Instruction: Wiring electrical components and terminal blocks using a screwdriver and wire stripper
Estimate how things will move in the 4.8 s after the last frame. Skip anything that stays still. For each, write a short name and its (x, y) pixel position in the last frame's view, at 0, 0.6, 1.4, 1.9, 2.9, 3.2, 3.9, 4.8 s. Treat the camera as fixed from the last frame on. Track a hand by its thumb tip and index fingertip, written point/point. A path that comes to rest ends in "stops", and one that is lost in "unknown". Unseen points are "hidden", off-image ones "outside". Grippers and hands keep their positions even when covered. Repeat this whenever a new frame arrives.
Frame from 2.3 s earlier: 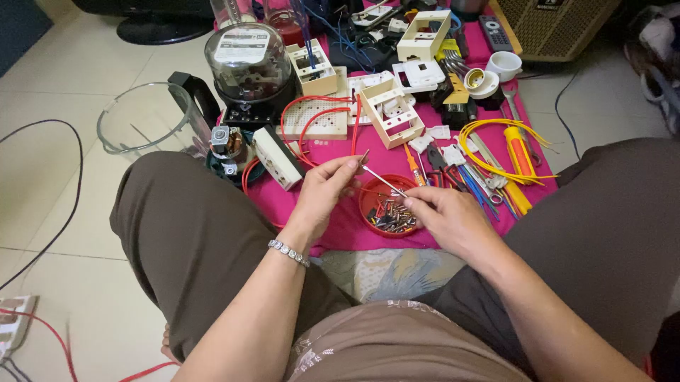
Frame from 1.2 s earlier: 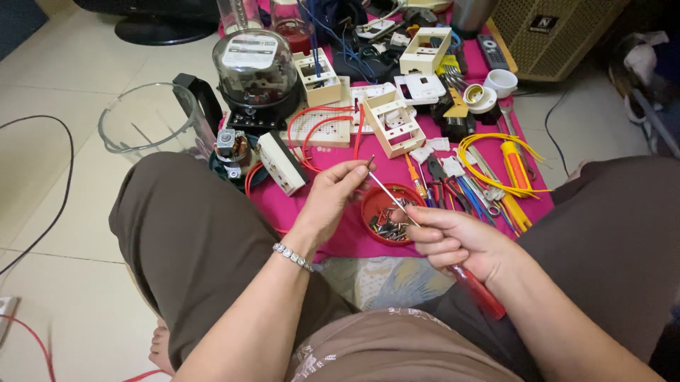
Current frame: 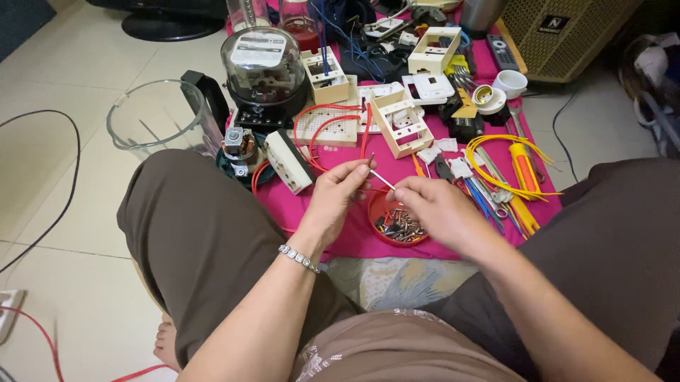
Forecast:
long screwdriver with red handle: (390, 186) (451, 236) (448, 232) (460, 197) (422, 173) (444, 217) (461, 233) (474, 235)
left hand: (367, 168)/(370, 161) (370, 172)/(377, 171) (342, 160)/(349, 152) (368, 176)/(371, 174) (374, 188)/(375, 177) (355, 167)/(357, 155) (352, 162)/(354, 158) (361, 170)/(364, 164)
right hand: (401, 196)/(389, 199) (397, 191)/(391, 196) (437, 243)/(430, 236) (419, 211)/(420, 203) (409, 188)/(407, 170) (433, 234)/(428, 201) (440, 248)/(432, 222) (463, 234)/(440, 221)

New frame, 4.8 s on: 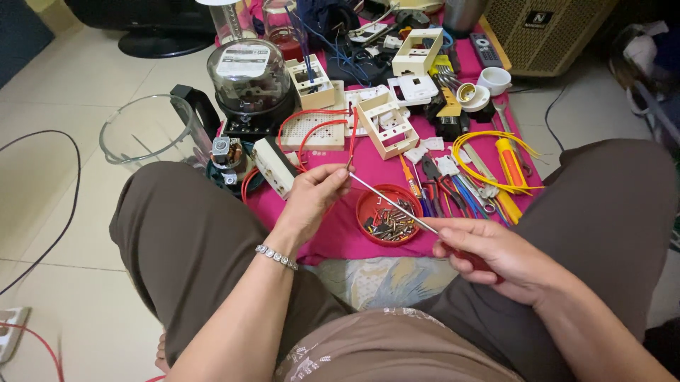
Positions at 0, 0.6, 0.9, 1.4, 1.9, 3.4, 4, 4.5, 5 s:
long screwdriver with red handle: (425, 225) (403, 169) (379, 159) stops
red twin wire with plug pins: (303, 143) (302, 143) (297, 142) (300, 143) (307, 146) (294, 219) (331, 277) (338, 262) (338, 274)
white plug body half: (446, 166) (446, 166) (446, 166) (440, 159) (434, 147) (374, 173) (377, 185) (357, 179) (360, 173)
left hand: (346, 172)/(350, 166) (362, 174)/(363, 169) (379, 187)/(380, 180) (364, 195)/(366, 187) (361, 193)/(352, 192) (381, 194)/(370, 181) (389, 200)/(377, 171) (354, 179)/(351, 156) (358, 183)/(353, 156)
right hand: (446, 230)/(425, 218) (423, 192)/(418, 174) (447, 163)/(453, 164) (447, 163)/(456, 161) (426, 153)/(433, 139) (375, 174)/(386, 159) (380, 178)/(380, 173) (382, 169)/(386, 162) (371, 182)/(381, 170)

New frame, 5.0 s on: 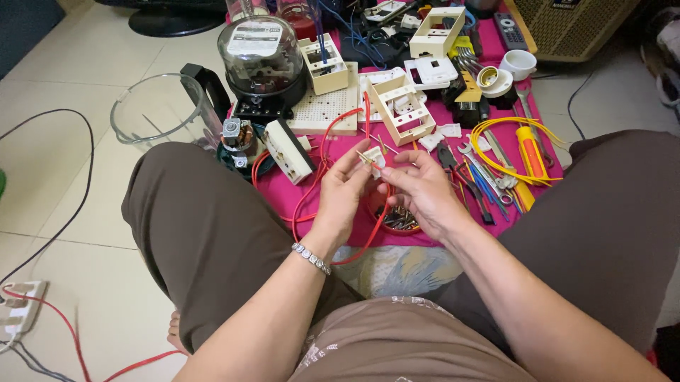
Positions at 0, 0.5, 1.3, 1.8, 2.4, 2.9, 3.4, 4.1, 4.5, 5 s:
red twin wire with plug pins: (346, 261) (353, 262) (363, 259) (360, 259) (361, 263) stops
white plug body half: (373, 159) (378, 158) (381, 160) (368, 158) (373, 162) (375, 166) (377, 178) (370, 173) stops
left hand: (369, 169)/(365, 142) (374, 170)/(371, 143) (376, 167)/(372, 150) (363, 162)/(357, 147) (374, 172)/(372, 152) (386, 175)/(380, 158) (377, 170)/(371, 166) (366, 157)/(364, 158) stops
right hand: (384, 169)/(394, 157) (386, 170)/(393, 163) (383, 170)/(393, 161) (393, 166)/(401, 159) (390, 173)/(390, 170) (387, 173)/(396, 169) (384, 179)/(392, 170) (375, 176)/(374, 177) (374, 180)/(377, 178) (370, 184)/(371, 180)

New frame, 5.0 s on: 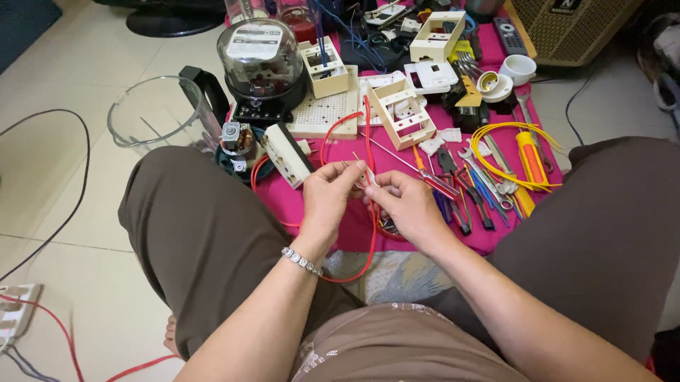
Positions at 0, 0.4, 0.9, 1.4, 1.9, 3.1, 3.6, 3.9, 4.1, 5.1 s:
right hand: (369, 190)/(370, 186) (373, 189)/(369, 187) (372, 187)/(375, 185) (374, 186)/(379, 186) (376, 183)/(374, 189) (375, 187)/(376, 199) (377, 186)/(376, 196) (380, 178)/(380, 187) (379, 179)/(380, 189) (401, 169)/(403, 183)

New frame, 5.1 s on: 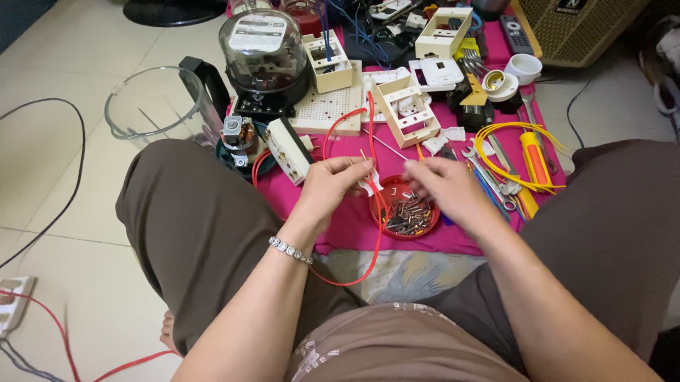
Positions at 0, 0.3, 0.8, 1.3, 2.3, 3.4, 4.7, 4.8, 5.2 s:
right hand: (406, 163)/(407, 179) (430, 201)/(427, 197) (412, 195)/(412, 193) (402, 189)/(400, 185) (392, 193)/(388, 184) (388, 197)/(383, 187) (375, 194)/(373, 183) (377, 194)/(375, 182) (376, 193)/(379, 178)

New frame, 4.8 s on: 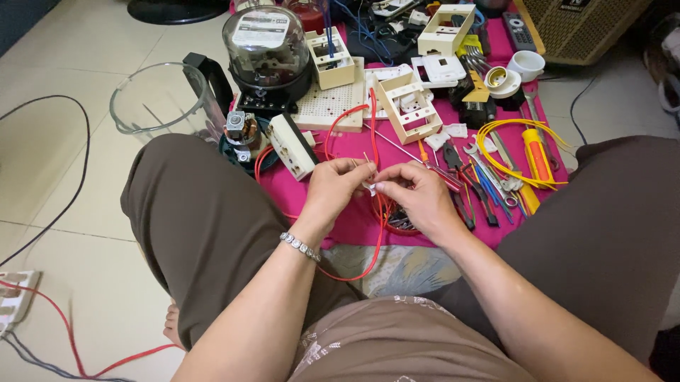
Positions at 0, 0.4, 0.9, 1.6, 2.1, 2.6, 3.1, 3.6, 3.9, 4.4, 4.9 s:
red twin wire with plug pins: (363, 274) (364, 274) (363, 276) (366, 273) (367, 264) (364, 264) (356, 252) (351, 250) (351, 250) (287, 208) (289, 203)
white plug body half: (371, 186) (374, 185) (377, 184) (380, 178) (381, 173) (378, 167) (358, 152) (366, 153) (376, 156) (409, 166) (406, 178)
white plug cover half: (456, 131) (456, 131) (456, 131) (456, 131) (456, 131) (456, 131) (456, 131) (448, 133) (456, 105) (424, 169) (412, 171)
white plug cover half: (438, 139) (438, 139) (438, 139) (438, 139) (433, 139) (446, 129) hidden hidden hidden hidden (483, 161)
left hand: (375, 168)/(371, 171) (374, 170)/(372, 170) (379, 173)/(378, 169) (382, 161)/(378, 161) (378, 159)/(380, 155) (391, 176)/(381, 158) (370, 158)/(360, 137) (373, 167)/(364, 146) (381, 172)/(374, 143) (415, 183)/(412, 160) (413, 191)/(405, 165)
right hand: (379, 192)/(378, 181) (379, 191)/(382, 176) (383, 188)/(388, 170) (385, 178)/(382, 182) (426, 144)/(438, 135) (457, 126)/(455, 134) (467, 134)/(463, 130) (459, 143)/(454, 134) (471, 109)/(472, 105) (433, 165)/(436, 155) (412, 172)/(414, 159)

